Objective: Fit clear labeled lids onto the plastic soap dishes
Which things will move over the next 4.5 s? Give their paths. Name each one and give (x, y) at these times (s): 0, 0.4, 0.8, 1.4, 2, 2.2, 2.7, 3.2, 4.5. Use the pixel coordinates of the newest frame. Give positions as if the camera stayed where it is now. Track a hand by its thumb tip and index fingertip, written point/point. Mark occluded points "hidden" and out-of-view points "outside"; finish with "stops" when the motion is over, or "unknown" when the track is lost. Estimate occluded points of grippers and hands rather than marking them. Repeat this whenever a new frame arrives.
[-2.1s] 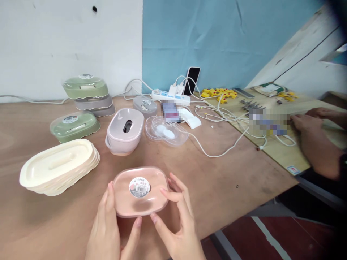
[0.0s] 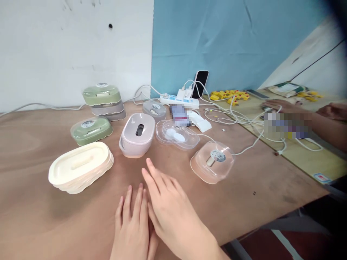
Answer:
lilac slotted soap dish: (138, 131) (138, 131) (138, 131) (139, 130) (143, 139) (139, 145) (140, 155) (146, 148) (139, 167)
left hand: (149, 220)/(149, 194) (148, 217)/(149, 192) (151, 217)/(150, 192) (150, 217)/(149, 192) (149, 217)/(149, 191) (149, 215)/(149, 191) (151, 216)/(149, 192) (147, 216)/(149, 191) (147, 216)/(141, 190)
right hand: (158, 195)/(145, 169) (153, 154)/(146, 150) (145, 150)/(146, 141) (147, 145)/(149, 149) (160, 153)/(157, 159) (158, 160)/(156, 166) (166, 170)/(157, 172) (154, 172)/(163, 152) (154, 193)/(161, 172)

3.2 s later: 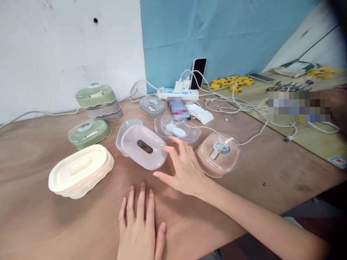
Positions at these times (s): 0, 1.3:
lilac slotted soap dish: (144, 147) (137, 168)
left hand: (151, 216)/(151, 191) (150, 216)/(141, 191)
right hand: (154, 171)/(162, 150) (155, 193)/(161, 170)

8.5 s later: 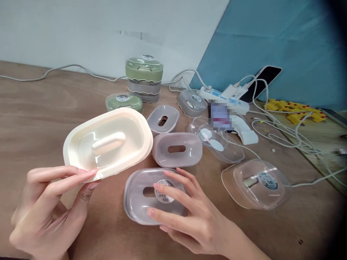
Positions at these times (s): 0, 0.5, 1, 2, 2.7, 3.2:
lilac slotted soap dish: (156, 196) (153, 196) (163, 202) (164, 195) (151, 191) (200, 220)
clear labeled lid: (161, 193) (157, 192) (167, 200) (170, 190) (156, 187) (208, 218)
cream soap dish base: hidden (108, 144) (118, 153) (139, 203) hidden hidden
right hand: (169, 218)/(152, 213) (163, 218)/(144, 215) (179, 219)/(161, 209) (168, 225)/(173, 190) (157, 213)/(157, 187) (212, 242)/(214, 220)

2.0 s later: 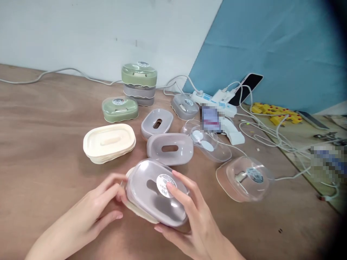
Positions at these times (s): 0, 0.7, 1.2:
lilac slotted soap dish: (158, 193) (147, 190) (192, 215)
clear labeled lid: (164, 188) (151, 186) (199, 213)
left hand: (121, 205)/(122, 205) (124, 197)/(127, 169) (122, 197)/(127, 172)
right hand: (163, 220)/(166, 187) (152, 211)/(152, 186) (203, 235)/(203, 214)

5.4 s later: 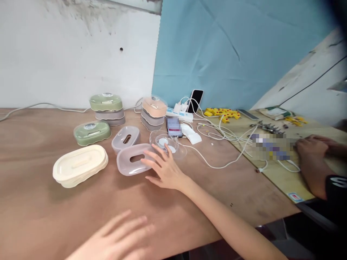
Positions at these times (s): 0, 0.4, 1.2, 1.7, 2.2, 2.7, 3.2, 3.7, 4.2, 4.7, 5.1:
lilac slotted soap dish: (136, 159) (137, 155) (134, 169) (127, 180) (128, 181) (130, 191) (131, 190) (125, 192) (121, 193) (122, 196) (125, 195)
cream soap dish base: (80, 162) (83, 162) (128, 188) (126, 179) (127, 180) (129, 189) (127, 186) hidden hidden hidden hidden
clear labeled lid: (171, 149) (171, 149) (171, 149) (171, 149) (167, 146) (154, 162) (136, 188) (129, 191) (126, 191) (125, 194) (128, 195)
left hand: outside/(149, 240) (78, 167)/(75, 149) (128, 196)/(117, 155) (123, 197)/(124, 163) (120, 197)/(125, 165) (121, 216)/(125, 164) (121, 210)/(123, 162) (113, 206)/(122, 165) (108, 200)/(122, 166) (114, 179)/(125, 168) (118, 181)/(127, 170)
right hand: (147, 172)/(143, 160) (149, 164)/(144, 163) (143, 184)/(137, 180) (133, 195)/(129, 191) (160, 155)/(159, 145) (164, 149)/(159, 146) (138, 179)/(136, 167) (131, 193)/(131, 168) (123, 229)/(120, 189) (124, 229)/(120, 193) (134, 209)/(129, 193)

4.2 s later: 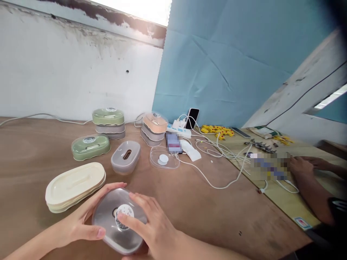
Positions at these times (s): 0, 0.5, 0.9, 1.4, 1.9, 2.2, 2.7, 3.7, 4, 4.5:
lilac slotted soap dish: (120, 220) (120, 225) (123, 222) (143, 221) (172, 166) (133, 141) stops
lilac slotted soap dish: (126, 155) (126, 155) (126, 155) (126, 155) (141, 175) (145, 215) (134, 211) (139, 181) (125, 183) (77, 178)
clear labeled lid: (124, 217) (123, 221) (125, 222) (145, 218) (177, 159) (136, 137) stops
left hand: (105, 231)/(122, 186) (113, 203)/(125, 188) (117, 204)/(126, 190) (134, 180)/(135, 157) (139, 202)/(147, 169) (130, 250)/(153, 202) (119, 240)/(116, 182) (119, 238)/(111, 178) (84, 193)/(71, 153) (68, 196)/(62, 165)
right hand: outside/(119, 216) outside/(120, 220) (132, 242)/(129, 220) (151, 259)/(148, 220) (171, 191)/(186, 162) (131, 153)/(138, 136) (129, 153)/(133, 139) (151, 193)/(144, 182) (134, 202)/(133, 168) (95, 188)/(81, 162)

